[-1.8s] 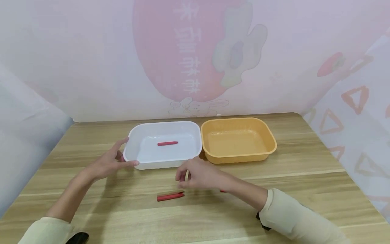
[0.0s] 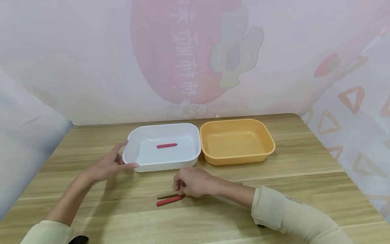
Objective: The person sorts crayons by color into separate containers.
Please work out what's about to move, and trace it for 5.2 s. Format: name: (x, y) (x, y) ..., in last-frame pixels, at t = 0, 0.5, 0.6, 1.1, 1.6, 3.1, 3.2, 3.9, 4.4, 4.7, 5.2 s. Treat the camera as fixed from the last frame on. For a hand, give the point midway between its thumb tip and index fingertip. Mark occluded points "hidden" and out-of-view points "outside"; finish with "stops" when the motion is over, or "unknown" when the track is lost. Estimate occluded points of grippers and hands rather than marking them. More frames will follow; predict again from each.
brown crayon: (169, 195) (167, 188) (167, 184) (172, 155) (170, 150) (165, 151) stops
right hand: (173, 191) (170, 183) (170, 180) (174, 155) (171, 149) (165, 149) (165, 149) unknown

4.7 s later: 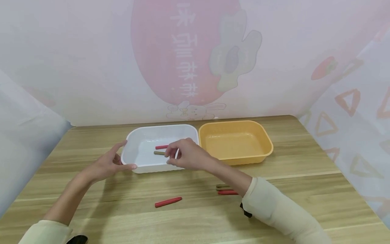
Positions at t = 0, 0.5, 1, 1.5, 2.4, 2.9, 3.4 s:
red crayon: (168, 202) (168, 202) (168, 202) (168, 202) (168, 202) (166, 192) hidden
right hand: (161, 160) (165, 184) (172, 196) (170, 200) (170, 199) (167, 189) unknown

